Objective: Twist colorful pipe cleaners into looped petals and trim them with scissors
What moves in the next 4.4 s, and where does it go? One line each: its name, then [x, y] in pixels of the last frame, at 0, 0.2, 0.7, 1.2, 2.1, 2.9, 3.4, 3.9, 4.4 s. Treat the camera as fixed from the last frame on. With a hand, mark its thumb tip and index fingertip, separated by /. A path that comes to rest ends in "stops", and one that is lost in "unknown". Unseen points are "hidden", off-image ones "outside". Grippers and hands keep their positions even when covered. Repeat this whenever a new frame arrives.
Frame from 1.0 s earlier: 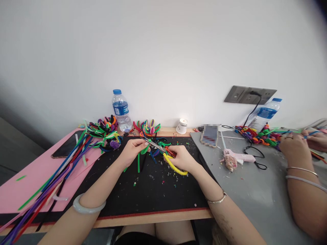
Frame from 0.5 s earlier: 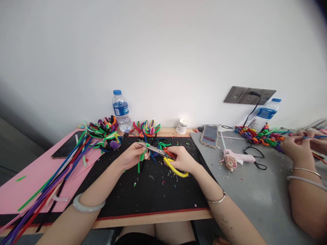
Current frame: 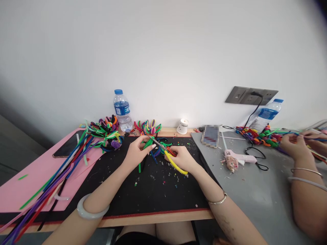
right hand: [166, 156]/[175, 159] [165, 156]/[174, 159] [165, 156]/[174, 160] [168, 158]/[175, 159] [165, 163]/[168, 149] [164, 161]/[171, 154] [164, 161]/[172, 155] [165, 159]/[172, 154] [165, 156]/[170, 150]

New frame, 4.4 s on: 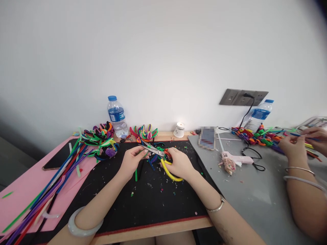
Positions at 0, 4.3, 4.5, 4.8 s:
scissors with red and yellow handles: [164, 155] [176, 145] [173, 145] [168, 150]
right hand: [162, 163]/[167, 156] [181, 152]/[179, 149] [176, 152]/[178, 151] [168, 161]/[173, 153]

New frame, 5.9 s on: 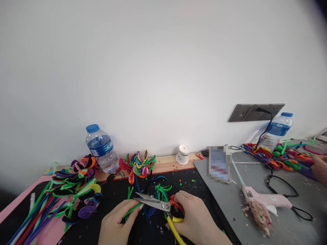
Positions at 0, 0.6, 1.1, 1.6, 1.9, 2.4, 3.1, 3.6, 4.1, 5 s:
scissors with red and yellow handles: [170, 208] [170, 208] [172, 207] [185, 183] [183, 184] [187, 188] stops
green looped pipe cleaner petal: [132, 210] [132, 210] [134, 210] [138, 205] [147, 216] [158, 226] [158, 224] [161, 220] [160, 222] [159, 223]
left hand: [140, 207]/[140, 208] [140, 207]/[141, 208] [141, 209]/[141, 208] [143, 204]/[145, 197] [152, 212]/[156, 204] [153, 215]/[160, 222] [156, 218]/[158, 233] [157, 219]/[157, 232] [155, 218]/[155, 235] [155, 217]/[154, 231]
right hand: [174, 223]/[176, 210] [174, 221]/[177, 212] [176, 215]/[181, 213] [190, 192]/[188, 185] [181, 197]/[179, 190] [165, 216]/[173, 235] [165, 216]/[170, 229] [162, 222]/[163, 224] [164, 226]/[163, 224] [165, 215]/[171, 227]

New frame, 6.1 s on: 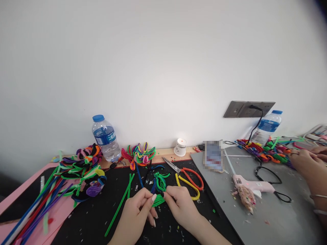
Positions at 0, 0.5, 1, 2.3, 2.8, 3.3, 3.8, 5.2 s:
green looped pipe cleaner petal: [158, 200] [157, 198] [155, 200] [156, 199] [167, 193] stops
pair of long green pipe cleaners: [122, 201] [122, 201] [122, 201] [122, 201] [126, 195] [130, 191] [149, 221] [148, 230]
left hand: [156, 195]/[153, 206] [152, 193]/[155, 198] [157, 203]/[160, 190] [150, 199]/[146, 214] [128, 187]/[123, 190] [132, 189]/[131, 188] [159, 220]/[157, 217] [162, 222]/[157, 225]
right hand: [165, 193]/[173, 203] [165, 192]/[171, 204] [165, 195]/[169, 205] [166, 197]/[170, 209] [180, 179]/[180, 187] [177, 181]/[175, 187] [164, 198]/[166, 205] [159, 208]/[166, 211]

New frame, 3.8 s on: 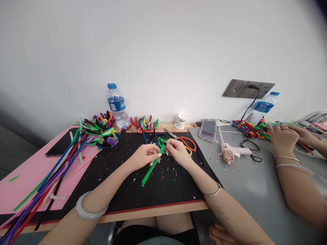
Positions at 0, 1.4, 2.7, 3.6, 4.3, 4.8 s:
pair of long green pipe cleaners: [153, 165] [152, 171] [149, 179] [147, 177] stops
left hand: [161, 155]/[160, 156] [163, 157]/[160, 160] [165, 159]/[161, 165] [164, 161]/[160, 167] [164, 161]/[159, 165] [163, 159]/[160, 164]
right hand: [166, 144]/[167, 150] [162, 150]/[167, 153] [163, 153]/[169, 158] [162, 153]/[168, 158] [163, 152]/[169, 157] [164, 152]/[169, 156]

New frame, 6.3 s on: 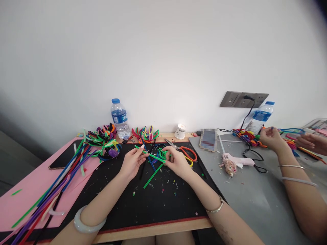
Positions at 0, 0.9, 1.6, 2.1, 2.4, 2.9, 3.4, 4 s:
left hand: [144, 147]/[143, 150] [158, 161]/[162, 159] [159, 164]/[161, 167] [155, 159]/[159, 151] stops
right hand: [164, 161]/[164, 153] [162, 159]/[165, 160] [162, 158]/[166, 161] [166, 152]/[168, 157] stops

